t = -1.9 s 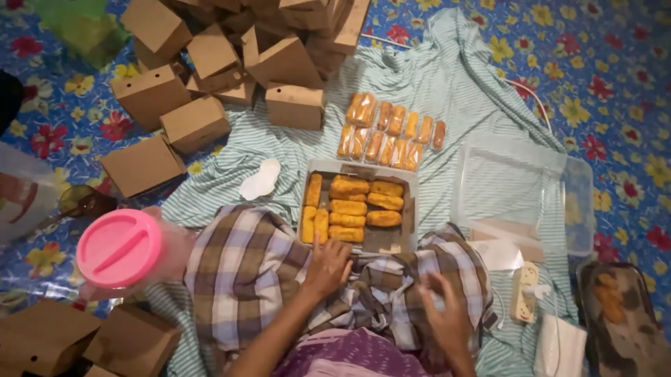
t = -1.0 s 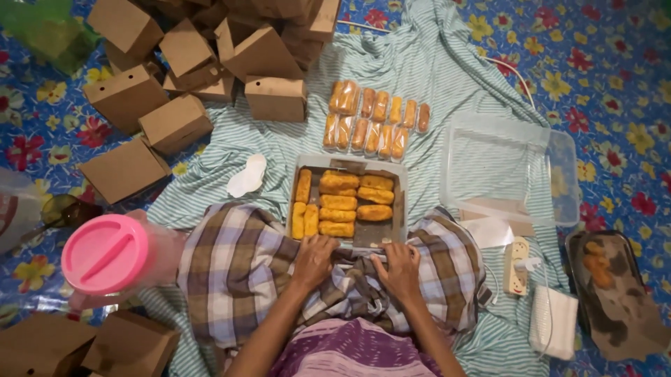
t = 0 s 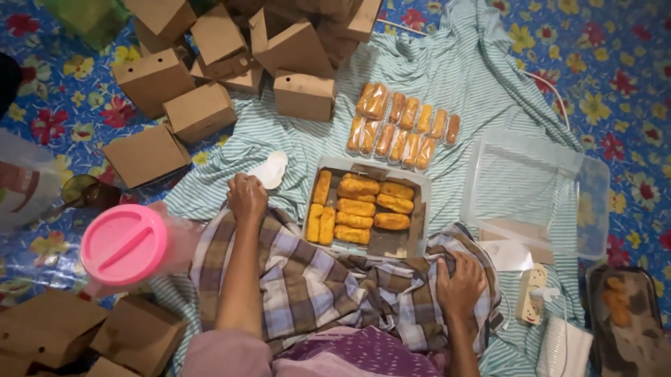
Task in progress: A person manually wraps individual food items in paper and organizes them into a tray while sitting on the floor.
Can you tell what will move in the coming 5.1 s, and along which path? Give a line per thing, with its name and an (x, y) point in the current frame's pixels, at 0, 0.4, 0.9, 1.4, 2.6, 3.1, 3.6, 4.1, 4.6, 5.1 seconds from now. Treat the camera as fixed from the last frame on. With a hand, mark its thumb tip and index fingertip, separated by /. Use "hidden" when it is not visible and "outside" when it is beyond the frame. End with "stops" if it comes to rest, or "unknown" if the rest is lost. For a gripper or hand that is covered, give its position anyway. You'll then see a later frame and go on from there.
white paper liner: (262, 176) (261, 172) (331, 214) (395, 262) (392, 266) (394, 250) (390, 250) (421, 260) (465, 278) (463, 274)
left hand: (260, 187)/(260, 185) (259, 191)/(256, 189) (316, 231)/(315, 225) (388, 294)/(388, 285) (394, 303)/(396, 278) (402, 301)/(399, 264) (399, 303)/(394, 268) (345, 247)/(346, 225) (263, 187)/(254, 185) (290, 161)/(279, 133)
right hand: (441, 261)/(451, 253) (442, 263)/(452, 255) (372, 258)/(385, 229) (400, 252)/(390, 240) (408, 250)/(376, 249) (404, 243)/(378, 234) (392, 245)/(375, 235) (434, 251)/(421, 237) (478, 270)/(467, 257) (479, 266)/(465, 251)

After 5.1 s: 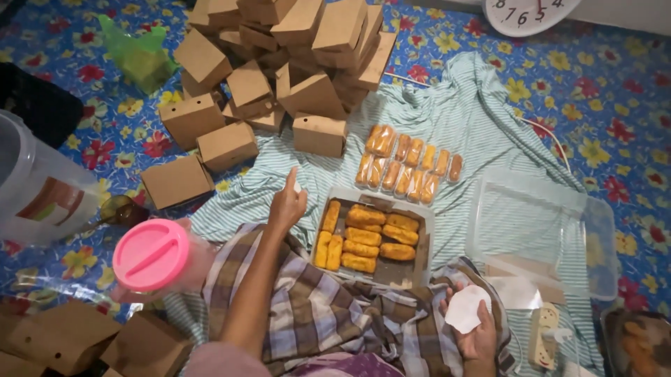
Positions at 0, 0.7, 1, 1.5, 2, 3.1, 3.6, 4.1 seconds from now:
white paper liner: (468, 309) (469, 309) (468, 311) (468, 309) (466, 310) (466, 310) (457, 301) (409, 278)
left hand: (302, 192)/(295, 167) (296, 190)/(286, 166) (304, 185)/(295, 159) (280, 228)/(282, 218) (338, 220)/(340, 212) (356, 217)/(360, 210) (355, 219)/(358, 212) (360, 236)/(359, 217)
right hand: (484, 301)/(470, 286) (485, 301)/(472, 285) (485, 304)/(473, 287) (483, 302)/(469, 287) (483, 303)/(470, 287) (483, 302)/(468, 288) (470, 292)/(458, 281) (421, 264)/(406, 258)

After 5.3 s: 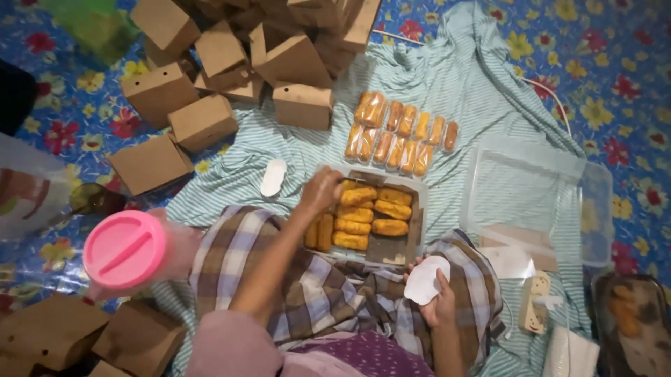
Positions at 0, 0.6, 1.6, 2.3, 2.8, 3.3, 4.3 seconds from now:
white paper liner: (426, 280) (425, 280) (395, 248) (398, 248) (407, 260) (407, 260) (415, 267)
golden breaded roll: (358, 195) (361, 194) (360, 195) (356, 203) (354, 203) (351, 212) (351, 212)
left hand: (340, 185)/(341, 180) (363, 199)/(353, 192) (358, 211)/(352, 192) (357, 219)/(348, 201) (364, 210)/(360, 206) (388, 224)/(387, 220) (385, 244)/(383, 229)
right hand: (438, 269)/(427, 257) (437, 269)/(426, 258) (414, 232)/(394, 229) (417, 234)/(395, 230) (430, 251)/(404, 239) (431, 254)/(407, 239) (441, 261)/(418, 245)

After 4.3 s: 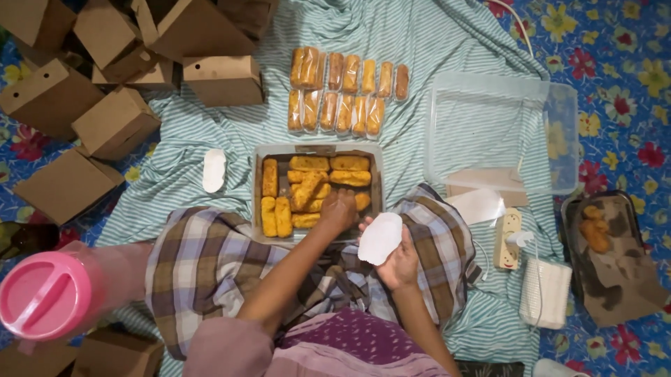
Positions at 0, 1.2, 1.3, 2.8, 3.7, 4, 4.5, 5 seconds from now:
white paper liner: (380, 238) (368, 223) (369, 228) (341, 240) (334, 252) (319, 242) (323, 212) (319, 204)
orange breaded roll: (356, 202) (362, 225) (363, 227) (336, 241) (332, 250) (312, 245) (317, 215) (319, 209)
left hand: (354, 213)/(349, 198) (361, 244)/(352, 219) (360, 247)/(352, 221) (331, 261)/(325, 239) (325, 269)/(321, 245) (311, 259)/(306, 238) (313, 231)/(309, 215) (314, 227)/(306, 217)
right hand: (405, 226)/(380, 213) (395, 216)/(360, 199) (394, 219)/(361, 201) (365, 218)/(343, 212) (347, 227)/(347, 216) (353, 218)/(338, 211) (351, 191)/(340, 191) (347, 186)/(339, 183)

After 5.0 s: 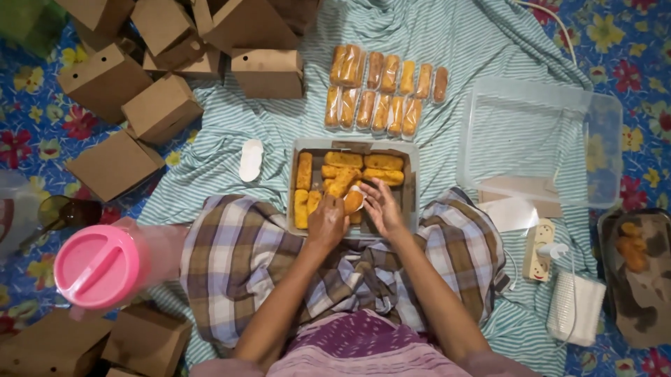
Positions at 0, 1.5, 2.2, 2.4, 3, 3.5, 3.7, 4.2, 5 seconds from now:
white paper liner: (355, 197) (345, 209) stops
white paper liner stack: (251, 160) (251, 160) (251, 160) (250, 152) (270, 153) (355, 196) (380, 220) (385, 245) (384, 234)
left hand: (347, 219)/(339, 209) (403, 266)/(411, 219) (312, 184)/(334, 182) (266, 159)/(261, 159) (273, 174)/(274, 176) (349, 212)/(346, 210) (369, 246)/(369, 245) (377, 262)/(379, 260) (376, 257)/(368, 253)
right hand: (381, 182)/(372, 178) (407, 187)/(408, 174) (395, 212)/(405, 185) (400, 225)/(413, 201) (401, 220)/(411, 203) (397, 221)/(407, 204) (395, 228)/(389, 210) (379, 244)/(377, 230) (383, 239)/(370, 217)

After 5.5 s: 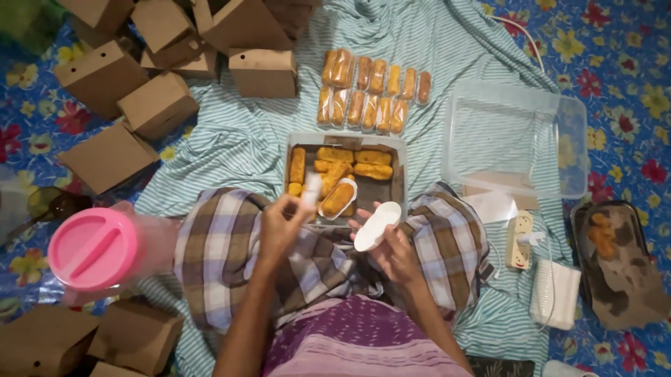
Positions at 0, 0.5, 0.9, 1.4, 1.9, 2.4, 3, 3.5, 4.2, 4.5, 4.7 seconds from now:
white paper liner stack: (377, 226) (362, 232) (363, 232) (371, 219) (371, 221) (365, 225) (363, 228) (366, 226) (383, 215) (449, 213) (432, 212)
white paper liner: (310, 196) (266, 181) (229, 155) (226, 164) stops
white paper liner: hidden hidden hidden hidden hidden hidden (349, 223) (256, 135) stops
left hand: (314, 208)/(304, 208) (267, 191)/(261, 189) (256, 174)/(243, 158) (374, 247)/(374, 239) (368, 240)/(365, 239) (361, 241)/(359, 238) (343, 228)/(343, 226) (259, 153)/(256, 152) (365, 198)/(368, 188) (382, 230)/(386, 219) (379, 235)/(382, 228)
right hand: (388, 225)/(376, 203) (376, 229)/(362, 207) (379, 230)/(365, 209) (376, 229)/(369, 210) (371, 230)/(370, 209) (368, 230)/(367, 210) (370, 230)/(367, 212) (378, 227)/(372, 210) (395, 217)/(389, 200) (454, 215)/(448, 199) (440, 215)/(440, 196)

